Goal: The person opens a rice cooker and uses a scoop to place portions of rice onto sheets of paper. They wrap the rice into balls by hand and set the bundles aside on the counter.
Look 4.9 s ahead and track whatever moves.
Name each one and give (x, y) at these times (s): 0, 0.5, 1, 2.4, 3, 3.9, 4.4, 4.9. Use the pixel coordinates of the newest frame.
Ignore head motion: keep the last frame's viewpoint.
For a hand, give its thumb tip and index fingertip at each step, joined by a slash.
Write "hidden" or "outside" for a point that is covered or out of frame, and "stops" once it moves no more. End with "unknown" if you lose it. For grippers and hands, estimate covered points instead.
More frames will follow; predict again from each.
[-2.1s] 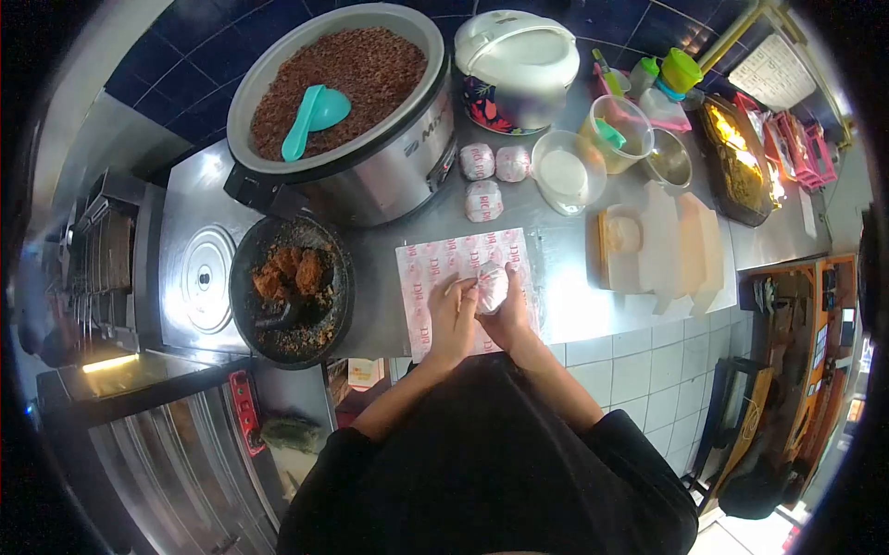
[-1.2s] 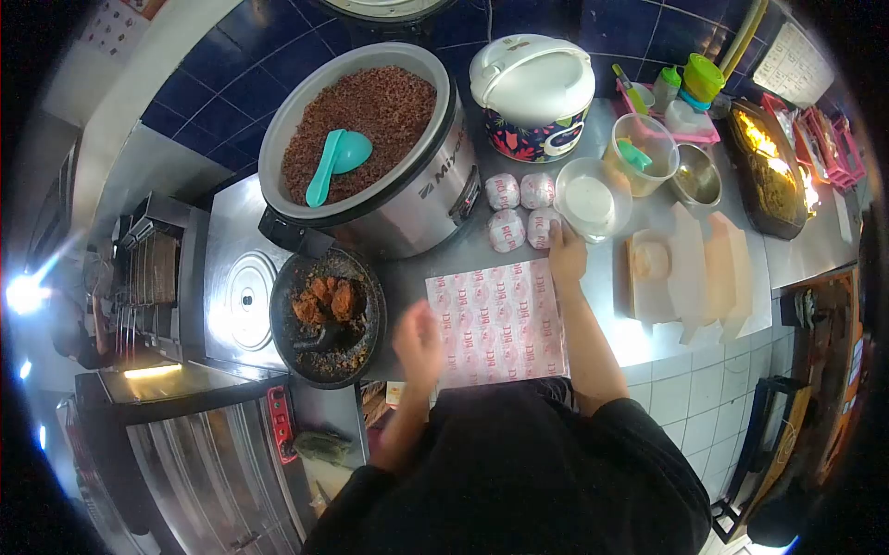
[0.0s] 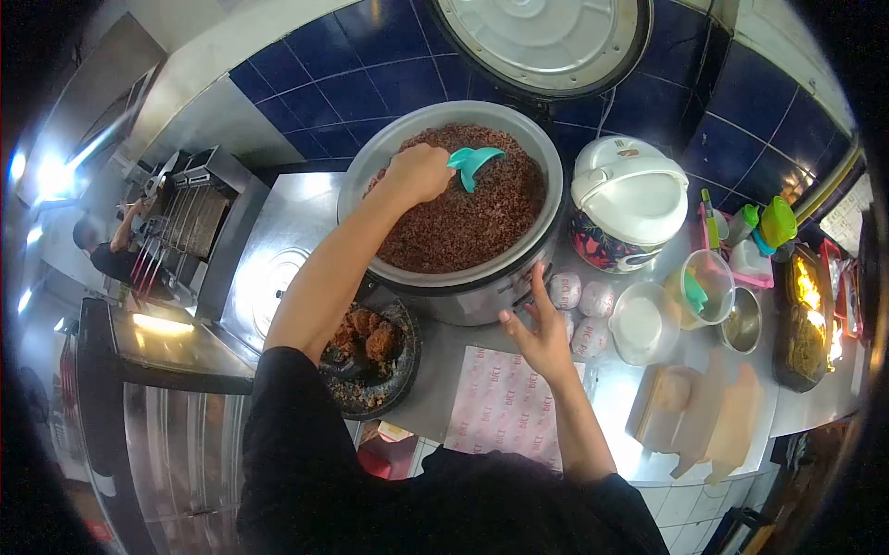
teal rice scoop: (472, 164) (489, 199) (476, 240) (482, 218) (465, 243) (427, 211) (448, 209) (470, 237)
portion of red rice: hidden hidden hidden hidden hidden (439, 211) (462, 212) hidden
left hand: (450, 168)/(439, 166) (459, 205)/(450, 200) (444, 250)/(437, 244) (447, 219)/(460, 202) (432, 244)/(443, 233) (385, 205)/(375, 223) (404, 217)/(399, 239) (434, 235)/(416, 250)
right hand: (500, 313)/(540, 262) (500, 310)/(539, 263) (507, 309)/(541, 261) (518, 310)/(541, 268) (513, 311)/(537, 270) (542, 337)/(551, 309) (571, 395)/(570, 385) (563, 392)/(562, 381)

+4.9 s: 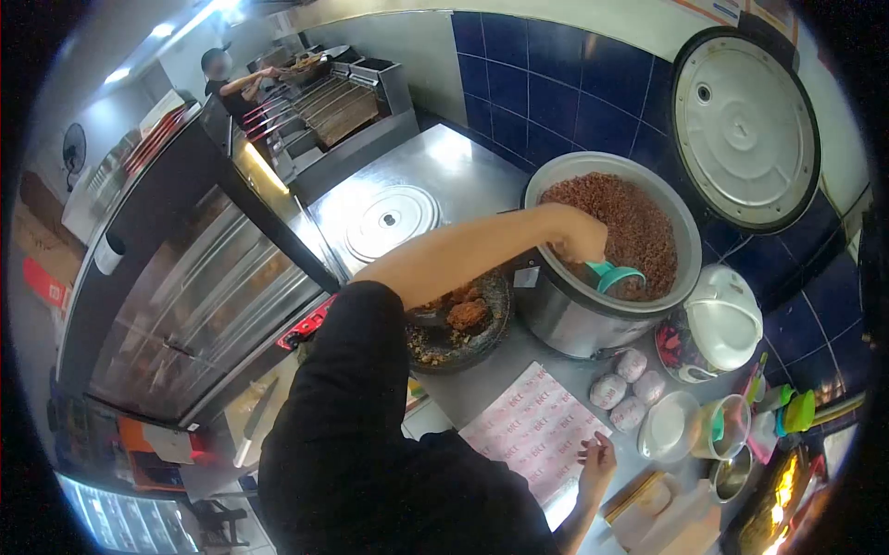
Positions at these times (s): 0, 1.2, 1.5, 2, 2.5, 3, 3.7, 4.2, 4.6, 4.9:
teal rice scoop: (613, 276) (533, 438) (530, 439) (531, 441) (532, 440) (532, 441) hidden hidden (636, 266) (636, 266)
left hand: (597, 257)/(576, 259) (507, 436)/(522, 424) (497, 449)/(525, 441) (499, 454)/(526, 445) (497, 455)/(525, 444) (498, 454)/(526, 449) (562, 318)/(568, 278) (441, 393)/(447, 396) (439, 392)/(445, 395) (444, 401)/(449, 405)
right hand: (594, 440)/(596, 432) (583, 459)/(573, 468) (582, 464)/(573, 471) (516, 482)/(526, 471) (514, 483)/(525, 468) (513, 483)/(525, 471) (471, 450)/(485, 437) (468, 442)/(476, 426) (462, 441)/(465, 431) (462, 440)/(463, 429)

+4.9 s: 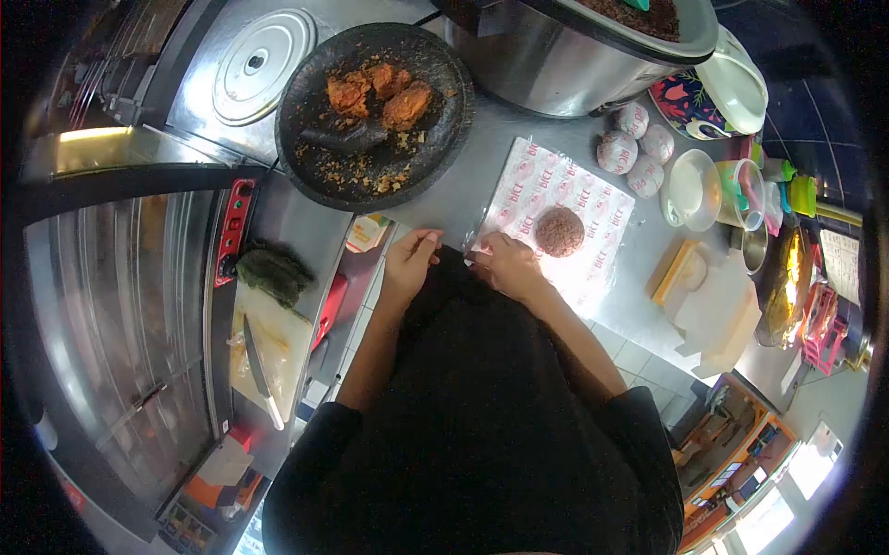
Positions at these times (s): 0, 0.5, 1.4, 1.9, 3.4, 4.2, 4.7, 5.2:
left hand: (433, 230)/(439, 231) (439, 230)/(446, 230) (441, 233)/(446, 233) (438, 232)/(443, 233) (492, 246)/(500, 241) (569, 239)/(567, 206) (589, 243)/(601, 200) (573, 198)/(582, 184)
right hand: (475, 265)/(470, 252) (476, 264)/(474, 250) (477, 265)/(471, 249) (476, 263)/(471, 250) (591, 300)/(593, 290) (605, 258)/(597, 268) (604, 267)/(603, 270) (628, 242)/(637, 222)

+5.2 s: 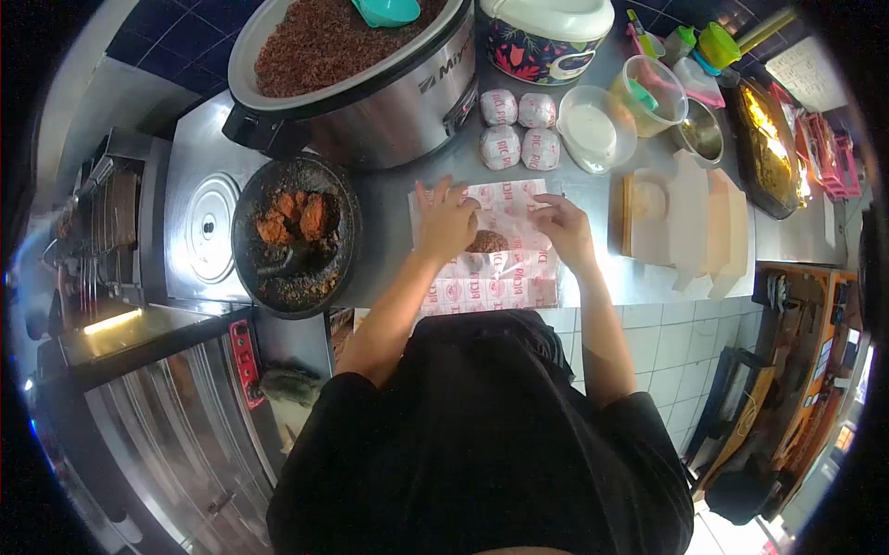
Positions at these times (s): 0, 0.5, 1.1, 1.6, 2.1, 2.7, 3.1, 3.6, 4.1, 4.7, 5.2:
pink-printed rice wrapping paper: (489, 239) (483, 257) (479, 256) (480, 257) (482, 254) (480, 252) (483, 261) (487, 248) (499, 255) (519, 267) (527, 186)
left hand: (472, 215)/(473, 198) (471, 262)/(478, 248) (465, 270)/(474, 252) (448, 269)/(452, 255) (449, 274)/(451, 263) (451, 249)/(449, 239) (456, 273)/(457, 257) (463, 257)/(462, 249) (472, 269)/(479, 252) (491, 275)/(501, 258) (542, 174)/(521, 169)
right hand: (541, 222)/(538, 199) (484, 292)/(478, 269) (527, 242)/(523, 231) (523, 264)/(516, 254) (524, 265)/(514, 256) (513, 238)/(512, 230) (515, 265)/(512, 249) (507, 259)/(510, 237) (507, 216)/(489, 228) (523, 222)/(490, 233) (555, 182)/(554, 174)

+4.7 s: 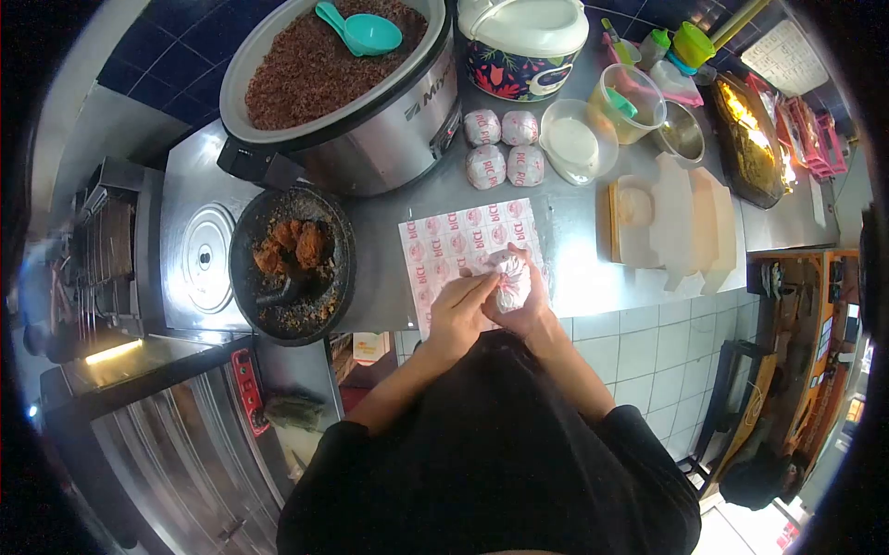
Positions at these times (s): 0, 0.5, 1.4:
pink-printed rice wrapping paper: (511, 282) (514, 203) (506, 120)
left hand: (485, 292)/(494, 274) (528, 190)/(508, 187) (539, 122)/(511, 103)
right hand: (513, 238)/(482, 251) (541, 197)/(539, 189) (543, 240)/(549, 227)

